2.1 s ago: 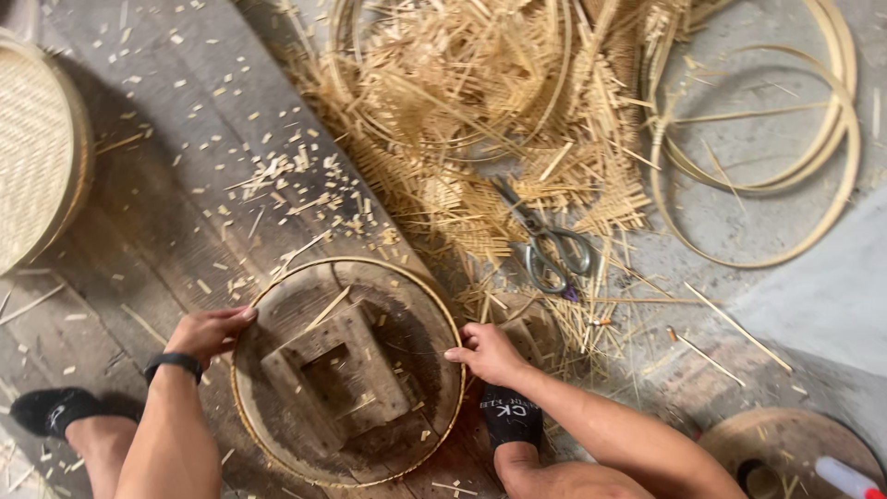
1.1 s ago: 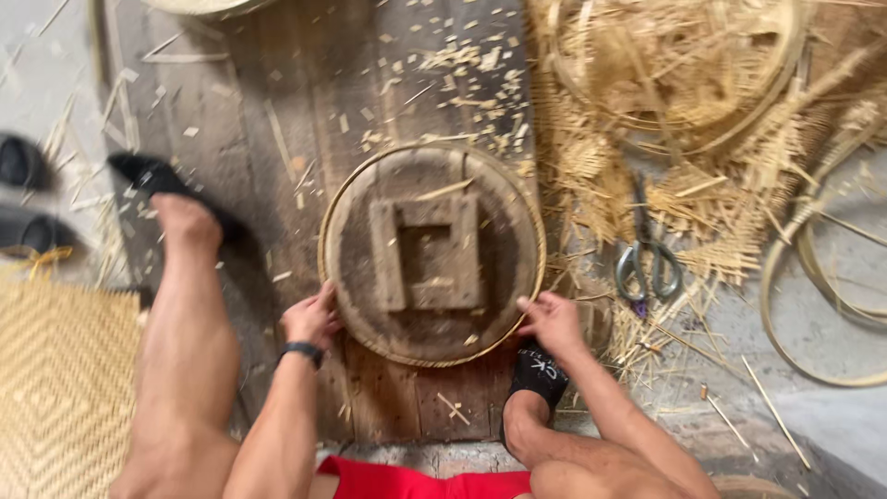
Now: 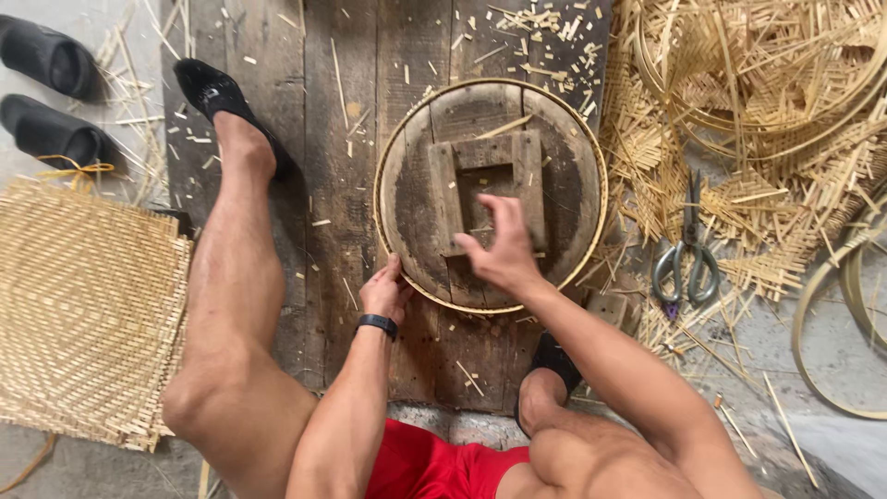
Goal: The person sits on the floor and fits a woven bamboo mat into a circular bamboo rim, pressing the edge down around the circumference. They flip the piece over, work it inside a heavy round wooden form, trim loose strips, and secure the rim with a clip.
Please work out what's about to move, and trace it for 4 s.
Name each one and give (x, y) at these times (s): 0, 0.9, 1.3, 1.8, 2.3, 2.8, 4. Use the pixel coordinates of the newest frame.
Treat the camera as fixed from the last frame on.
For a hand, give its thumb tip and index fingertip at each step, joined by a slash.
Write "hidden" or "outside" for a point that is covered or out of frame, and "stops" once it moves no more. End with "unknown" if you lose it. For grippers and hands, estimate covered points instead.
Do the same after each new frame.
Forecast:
round woven bamboo tray: (491, 197) (431, 211) (423, 214) (421, 214) (427, 220) (421, 234) (422, 235)
round wooden form: (491, 195) (695, 248) outside outside (879, 412) stops
left hand: (393, 255)/(402, 259) (338, 264)/(359, 253) (367, 283)/(365, 272) (373, 290)/(372, 285) (384, 293)/(376, 283) stops
right hand: (458, 234)/(481, 195) (682, 293)/(718, 242) (807, 435)/(841, 404) (873, 440)/outside (774, 306)/(805, 285) (664, 162)/(672, 147) outside

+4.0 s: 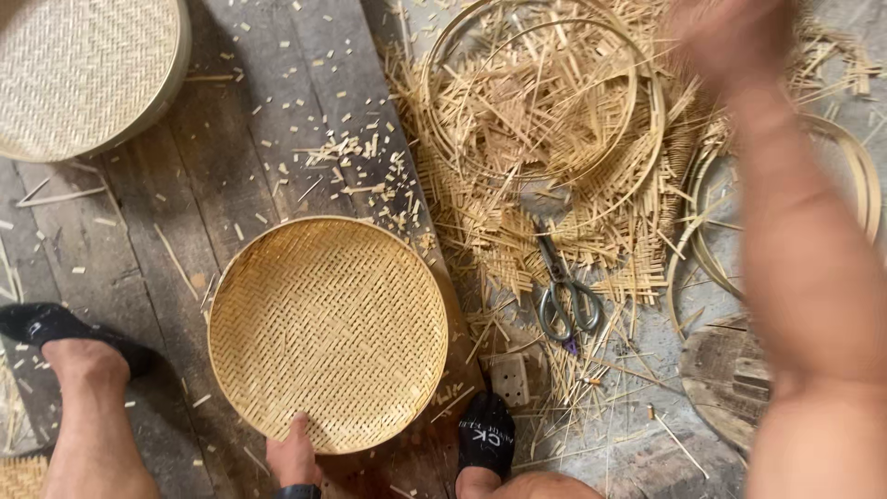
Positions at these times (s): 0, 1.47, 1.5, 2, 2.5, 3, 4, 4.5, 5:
round woven bamboo tray: (327, 334) outside outside (360, 289) (374, 314) (377, 317) (367, 322) (370, 314) (359, 294)
curved bamboo rim strip: hidden outside outside (417, 494) (383, 465) (372, 455) (339, 467) (361, 445) (346, 433)
small purple clip: (571, 344) (571, 344) (571, 344) hidden hidden hidden hidden (347, 205) (300, 189)
left hand: (302, 413)/(287, 409) outside outside (251, 344)/(241, 319) (286, 234)/(290, 220) (301, 232)/(302, 217) (293, 234)/(304, 226) (294, 212)/(299, 204) (282, 201)/(264, 163)
right hand: (640, 46)/(668, 5) (596, 205)/(632, 129) (596, 191)/(626, 127) (468, 158)/(488, 184) (428, 232)/(428, 230) (400, 216)/(406, 219) (625, 378)/(627, 359) (353, 213)/(371, 201) (340, 324)/(332, 297)

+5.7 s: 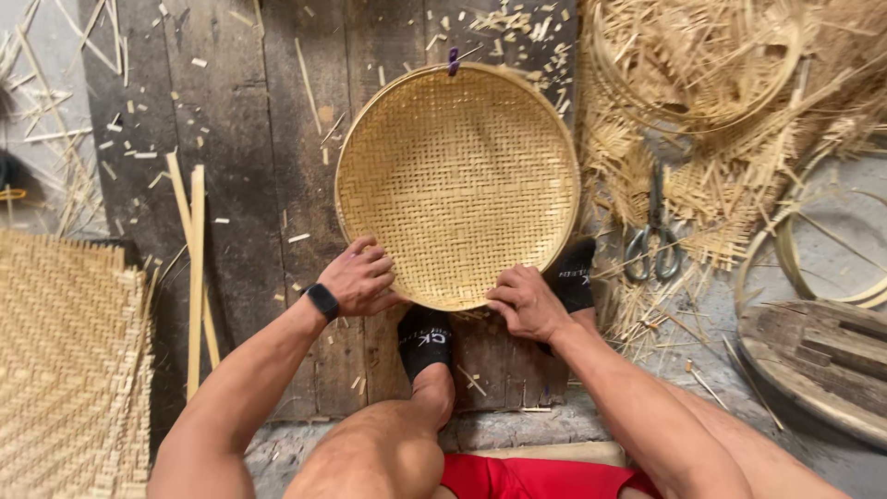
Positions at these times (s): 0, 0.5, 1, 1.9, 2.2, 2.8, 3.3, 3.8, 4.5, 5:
right hand: (491, 307)/(490, 298) (490, 301)/(488, 296) (488, 300)/(490, 295) (471, 309)/(472, 294) (469, 305)/(473, 298) (480, 306)/(482, 303) (500, 119)/(530, 90) (456, 103)/(489, 91) (438, 91)/(460, 93) (506, 110)/(539, 122)

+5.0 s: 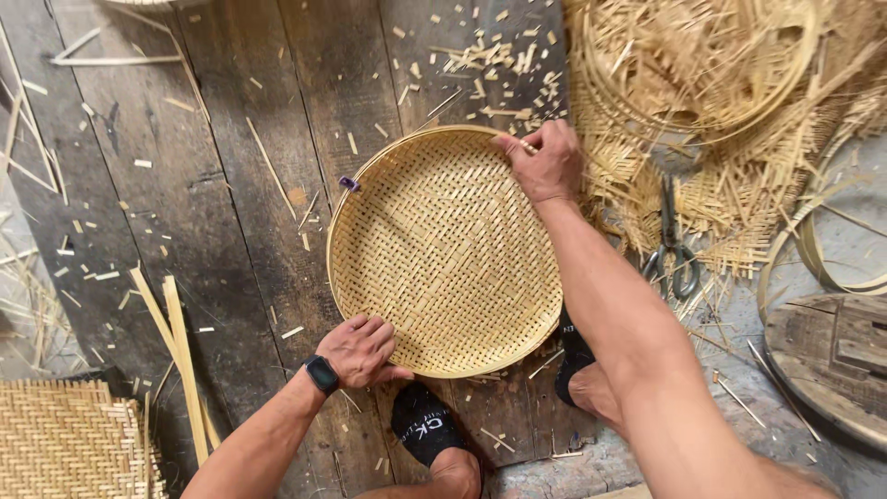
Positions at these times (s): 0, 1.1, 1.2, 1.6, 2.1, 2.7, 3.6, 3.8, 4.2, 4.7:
round woven bamboo tray: (452, 251) (449, 239) (451, 240) (450, 240) (444, 233) (446, 228) (450, 213) (451, 212) (453, 216) (450, 219)
curved bamboo rim strip: (452, 374) (456, 367) (457, 365) (460, 365) (463, 358) (464, 350) (439, 346) (438, 348) (439, 348) (446, 348)
left hand: (408, 376)/(380, 349) (435, 371)/(407, 347) (435, 369)/(404, 346) (435, 366)/(403, 347) (449, 364)/(417, 351) (445, 357)/(421, 354) (415, 344)/(408, 333) (424, 348)/(415, 337) (417, 341)/(412, 333) (418, 348)/(413, 344)
right hand: (493, 141)/(530, 150) (553, 181)/(565, 187) (550, 175)/(559, 177) (536, 150)/(550, 164) (564, 207)/(572, 201) (487, 348)/(486, 341) (453, 366)/(455, 351) (445, 352)/(451, 347) (447, 351)/(458, 343) (466, 348)/(467, 340)

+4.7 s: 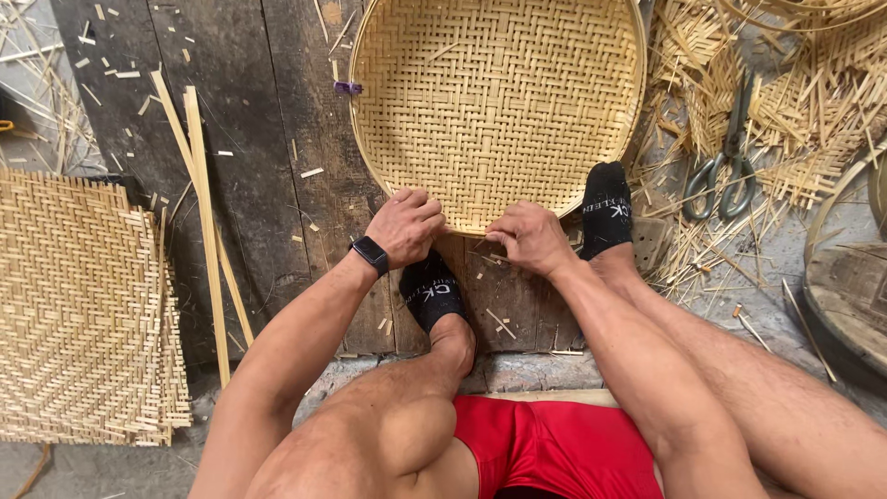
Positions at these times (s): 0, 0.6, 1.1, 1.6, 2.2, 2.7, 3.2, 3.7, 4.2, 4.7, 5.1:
round woven bamboo tray: (498, 90) (494, 90) (490, 90) (488, 87) (489, 85) (503, 82) (500, 82) (491, 82) (458, 78) (441, 87) (445, 88)
curved bamboo rim strip: (468, 234) (460, 234) (453, 231) (452, 230) (444, 227) (456, 223) (459, 226) (480, 225) (443, 223) (485, 225) (466, 231)
left hand: (440, 230)/(435, 225) (406, 213)/(402, 196) (432, 225)/(428, 222) (431, 225)/(425, 217) (386, 175)/(380, 182) (378, 158)/(377, 170) (419, 190)/(429, 205) (452, 208)/(451, 210) (373, 173)/(341, 160) (470, 229)/(454, 229) (439, 230)/(440, 226)
right hand: (490, 238)/(492, 231) (484, 242)/(496, 234) (471, 238)/(472, 229) (465, 239)/(471, 229) (465, 237)/(486, 228) (482, 215)/(484, 211) (484, 227)/(501, 219) (522, 206)/(525, 209) (543, 208)/(544, 210) (528, 177)/(535, 187) (495, 223)/(517, 197)

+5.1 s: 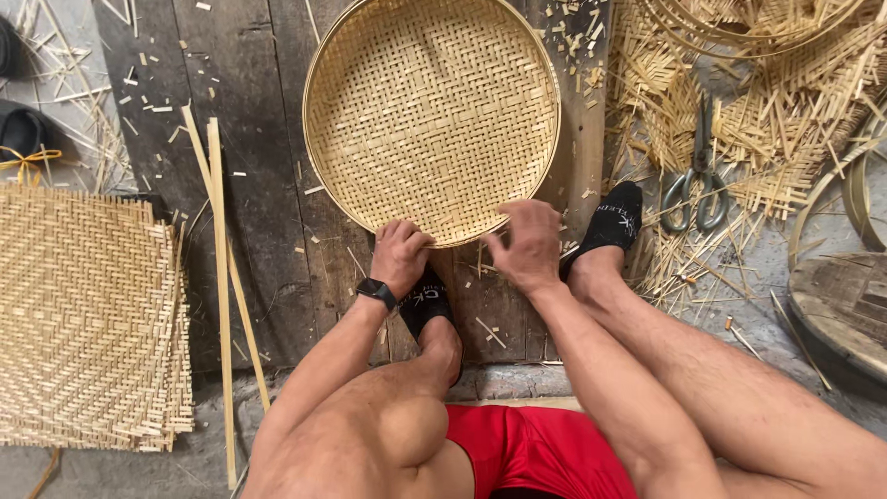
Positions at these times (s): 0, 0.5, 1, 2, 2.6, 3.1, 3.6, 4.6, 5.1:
round woven bamboo tray: (432, 116) (397, 97) (400, 95) (442, 109) (440, 70) (432, 85) (426, 106) (449, 125) (443, 131)
curved bamboo rim strip: (455, 244) (442, 168) (449, 170) (464, 241) (482, 155) (462, 213) (473, 238) (449, 246) (476, 257)
left hand: (431, 245)/(432, 241) (412, 195)/(381, 164) (424, 195)/(390, 166) (450, 245)/(436, 243) (457, 176)/(436, 153) (375, 197)/(336, 200) (319, 122)/(305, 141) (331, 199)/(307, 185) (468, 250)/(442, 247)
right hand: (481, 235)/(499, 210) (468, 187)/(483, 151) (473, 185)/(494, 157) (473, 241)/(482, 233) (495, 172)/(526, 146) (542, 184)/(556, 171) (526, 159)/(538, 171) (712, 235)/(726, 222) (537, 203)/(542, 207)

